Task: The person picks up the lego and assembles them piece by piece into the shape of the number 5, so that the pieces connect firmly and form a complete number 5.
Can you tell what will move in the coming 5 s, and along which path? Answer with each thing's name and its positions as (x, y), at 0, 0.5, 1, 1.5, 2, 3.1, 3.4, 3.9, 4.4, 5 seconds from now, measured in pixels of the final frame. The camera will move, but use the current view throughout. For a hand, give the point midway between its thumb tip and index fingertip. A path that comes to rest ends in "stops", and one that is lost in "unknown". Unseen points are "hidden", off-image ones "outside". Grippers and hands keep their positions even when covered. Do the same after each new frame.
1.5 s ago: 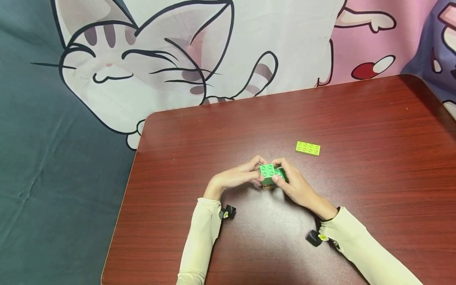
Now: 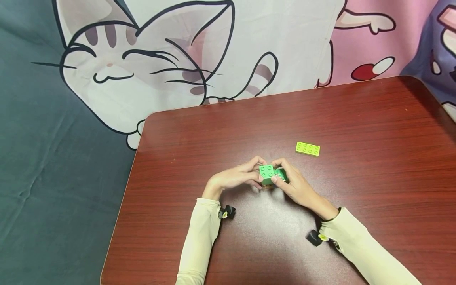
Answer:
right hand: (271, 174) (272, 175) (271, 175) (272, 175) (272, 174) (274, 176) (284, 164) (313, 147) (306, 153) (307, 157)

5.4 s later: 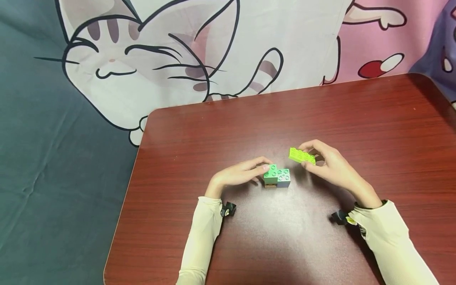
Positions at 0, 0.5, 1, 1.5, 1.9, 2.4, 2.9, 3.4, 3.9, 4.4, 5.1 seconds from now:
lime green flat lego plate: (302, 157) (292, 171) (289, 166) (293, 163) (287, 166) (284, 168) (283, 169) (279, 172) (276, 173) stops
green square lego brick: (271, 173) (270, 174) (268, 173) (268, 174) (266, 173) (267, 174) (267, 176) (267, 180) stops
green long lego brick: (279, 177) (277, 181) (277, 179) (277, 179) (274, 179) (277, 180) (277, 182) (275, 183) stops
right hand: (301, 158) (291, 173) (289, 169) (292, 167) (287, 169) (284, 172) (283, 173) (279, 176) (276, 175) stops

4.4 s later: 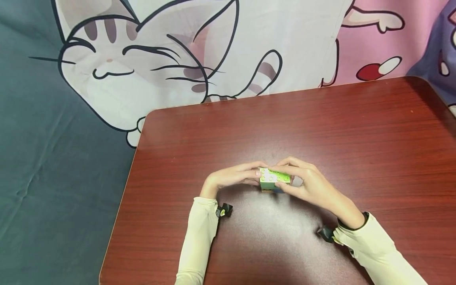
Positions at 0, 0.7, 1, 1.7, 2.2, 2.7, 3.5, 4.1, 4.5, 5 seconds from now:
lime green flat lego plate: (275, 176) (274, 176) (274, 175) (276, 176) (275, 177) (275, 177) (276, 154) (273, 151) (274, 158) (271, 161)
green square lego brick: (266, 184) (267, 185) (267, 184) (268, 185) (267, 185) (267, 185) (268, 165) (267, 160) (269, 165) (263, 164)
green long lego brick: (274, 188) (273, 188) (273, 187) (274, 188) (275, 188) (275, 188) (275, 173) (273, 171) (276, 176) (264, 174)
blue square lego brick: (279, 192) (279, 191) (279, 190) (280, 191) (280, 193) (280, 193) (280, 185) (280, 182) (283, 186) (278, 176)
orange flat lego plate: (268, 192) (268, 191) (268, 191) (268, 191) (268, 193) (268, 193) (272, 188) (274, 192) (279, 195) (278, 188)
left hand: (268, 175) (266, 176) (263, 173) (263, 171) (258, 162) (256, 188) (265, 174) (265, 172) (268, 177) (266, 172)
right hand: (274, 178) (274, 179) (274, 178) (276, 180) (284, 176) (291, 198) (286, 176) (283, 172) (285, 177) (286, 185)

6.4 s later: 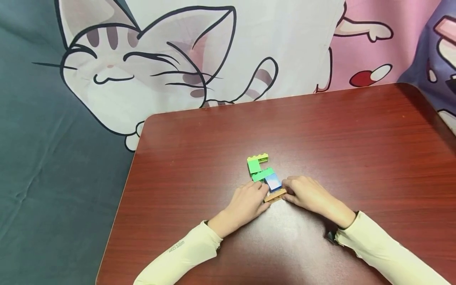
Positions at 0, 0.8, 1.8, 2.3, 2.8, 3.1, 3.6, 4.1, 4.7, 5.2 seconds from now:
green long lego brick: (263, 174) (263, 175) (267, 176) (270, 176) (272, 176) stops
left hand: (267, 200) (265, 196) (265, 195) (272, 186) (273, 188) stops
right hand: (286, 197) (270, 182) (273, 187) (273, 188) (278, 189) stops

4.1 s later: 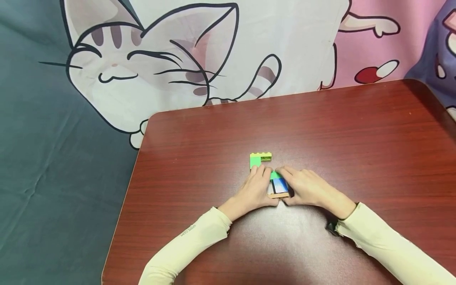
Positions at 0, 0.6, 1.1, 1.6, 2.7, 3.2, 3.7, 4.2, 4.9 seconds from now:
left hand: (275, 187) (276, 189) (276, 189) (277, 189) (277, 190) (276, 191) (277, 191) (279, 191) (257, 158)

